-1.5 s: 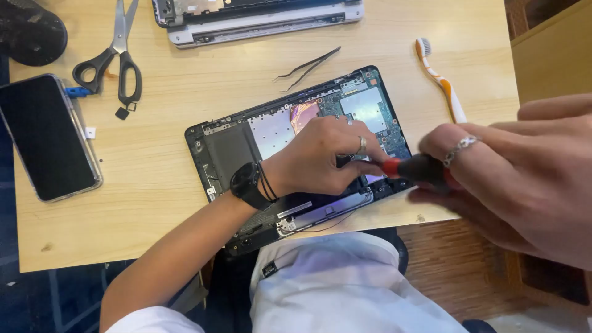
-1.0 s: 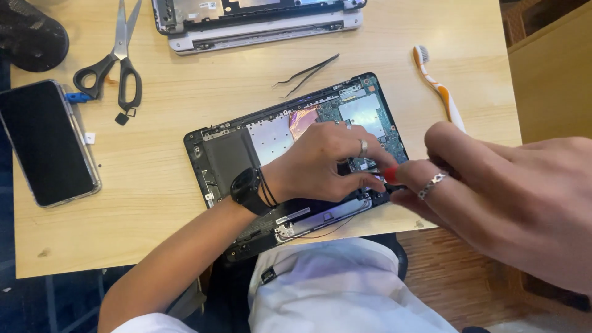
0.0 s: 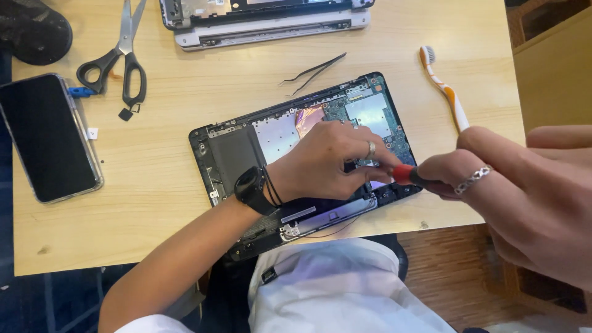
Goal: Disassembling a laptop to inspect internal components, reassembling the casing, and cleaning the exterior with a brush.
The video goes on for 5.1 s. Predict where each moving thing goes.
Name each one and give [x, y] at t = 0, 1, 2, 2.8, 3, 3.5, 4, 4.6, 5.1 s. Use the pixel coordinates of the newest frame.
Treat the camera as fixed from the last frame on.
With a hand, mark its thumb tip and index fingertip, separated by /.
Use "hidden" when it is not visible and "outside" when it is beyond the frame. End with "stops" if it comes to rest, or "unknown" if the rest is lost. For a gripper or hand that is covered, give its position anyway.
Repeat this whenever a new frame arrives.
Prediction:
red and black screwdriver: [409, 175] [421, 186] [422, 179] [419, 174] [420, 172] [428, 177] [424, 168] [440, 161] [330, 275]
left hand: [389, 177]/[402, 170] [367, 172]/[395, 179] [363, 166]/[399, 176] [359, 167]/[396, 174] [363, 165]/[392, 181] [389, 167]/[401, 174] [395, 175]/[402, 174] [393, 177]/[408, 168] [207, 27]/[197, 45]
right hand: [507, 169]/[442, 172] [469, 202]/[453, 220] [449, 188]/[453, 205] [408, 190]/[459, 183] [401, 176]/[458, 170] [436, 196]/[459, 203] [410, 191]/[449, 180] [408, 153]/[458, 153] [338, 271]/outside

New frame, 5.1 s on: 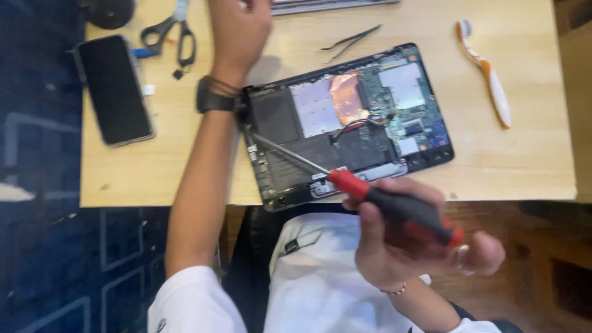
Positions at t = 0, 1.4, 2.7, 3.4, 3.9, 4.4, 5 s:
red and black screwdriver: [365, 192] [259, 129] [446, 15] [452, 19] [462, 20] [463, 25] [460, 27]
left hand: outside/[246, 8] [307, 27]/[320, 17] outside/[329, 0] [322, 8]/[330, 9] [324, 3]/[332, 8] [329, 2]/[335, 5] [327, 11]/[337, 16]
right hand: [371, 198]/[456, 237] [268, 152]/[295, 146] [455, 24]/[510, 3] [462, 25]/[520, 5] [479, 26]/[542, 7] [482, 32]/[543, 13] [475, 35]/[536, 13]

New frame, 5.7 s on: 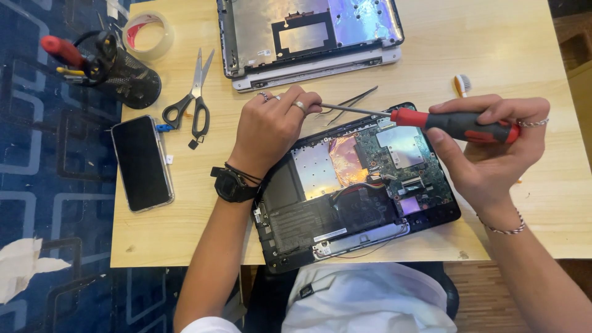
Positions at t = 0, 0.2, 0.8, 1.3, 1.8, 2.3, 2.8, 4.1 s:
red and black screwdriver: [424, 119] [425, 119] [429, 119] [430, 118] [421, 124] [424, 116] [443, 112] [543, 196]
left hand: [320, 99]/[309, 108] [320, 99]/[309, 106] [320, 102]/[312, 102] [318, 99]/[311, 100] [317, 102]/[312, 105] [319, 106]/[316, 109] [333, 116]/[329, 99] [330, 121]/[328, 107]
right hand: [432, 127]/[491, 117] [433, 126]/[493, 117] [439, 125]/[501, 115] [441, 124]/[504, 116] [429, 132]/[494, 122] [436, 122]/[500, 112] [464, 112]/[515, 104] [579, 215]/outside

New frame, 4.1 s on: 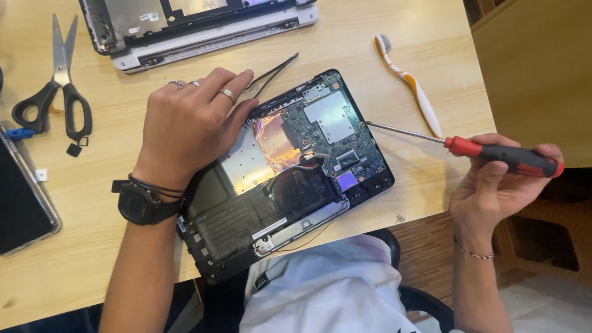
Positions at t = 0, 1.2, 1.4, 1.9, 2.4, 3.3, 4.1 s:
red and black screwdriver: [468, 148] [444, 94] [439, 107] [393, 107] [356, 66] [379, 41] [400, 26]
left hand: [253, 95]/[247, 78] [246, 93]/[239, 88] [251, 97]/[242, 93] [275, 112]/[264, 108] [256, 98]/[239, 92] [199, 37]/[183, 40] [60, 12]/[63, 34]
right hand: [500, 162]/[534, 149] [473, 105]/[513, 92] [471, 118]/[507, 100] [434, 116]/[461, 84] [392, 70]/[420, 34] [413, 38]/[444, 16] [437, 22]/outside

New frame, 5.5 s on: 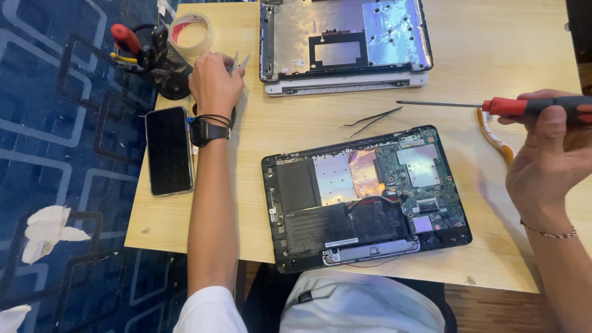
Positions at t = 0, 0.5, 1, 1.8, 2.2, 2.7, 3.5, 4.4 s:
red and black screwdriver: [509, 106] [507, 109] [558, 88] [503, 86] stops
black laptop bottom cover with foil lining: [343, 33] [343, 33] [343, 33] [343, 33] [343, 33] [343, 32] [338, 31] [329, 72]
left hand: [241, 68]/[232, 64] [240, 68]/[234, 65] [242, 66]/[234, 66] [251, 51]/[240, 40] [263, 44]/[259, 48] [269, 52]/[254, 42] [269, 59]/[257, 49] [227, 65]/[239, 62]
right hand: [555, 107]/[555, 101] [548, 108]/[577, 91] outside [514, 105]/[533, 90] [512, 108]/[526, 94] [509, 103]/[523, 89] [408, 55]/[421, 42] [466, 116]/[458, 93]

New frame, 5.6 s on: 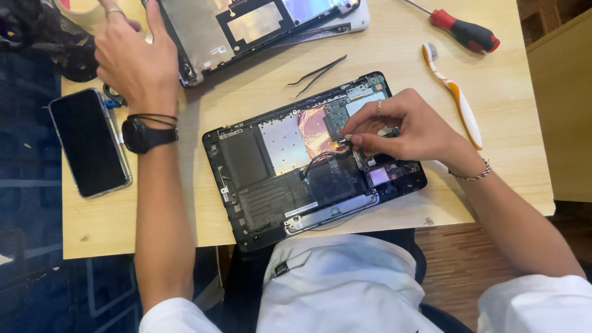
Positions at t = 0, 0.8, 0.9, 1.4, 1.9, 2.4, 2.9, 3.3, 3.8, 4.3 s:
battery cable with connector: [327, 154] [331, 150] [332, 148] [332, 151] [343, 148] stops
left hand: [151, 3]/[138, 23] [326, 150]/[327, 155] [331, 151]/[333, 146] [334, 151]/[334, 158] [341, 152]/[343, 143] [346, 162]/[346, 150] [347, 161]/[346, 146] [350, 159]/[348, 150] stops
right hand: [353, 142]/[344, 135] [365, 99]/[364, 92] [376, 84]/[376, 78] [353, 138]/[350, 133] [353, 141]/[347, 138] [351, 139]/[350, 141] [374, 151]/[350, 145] [363, 146]/[356, 144] [359, 144]/[357, 142] [371, 135]/[353, 136]

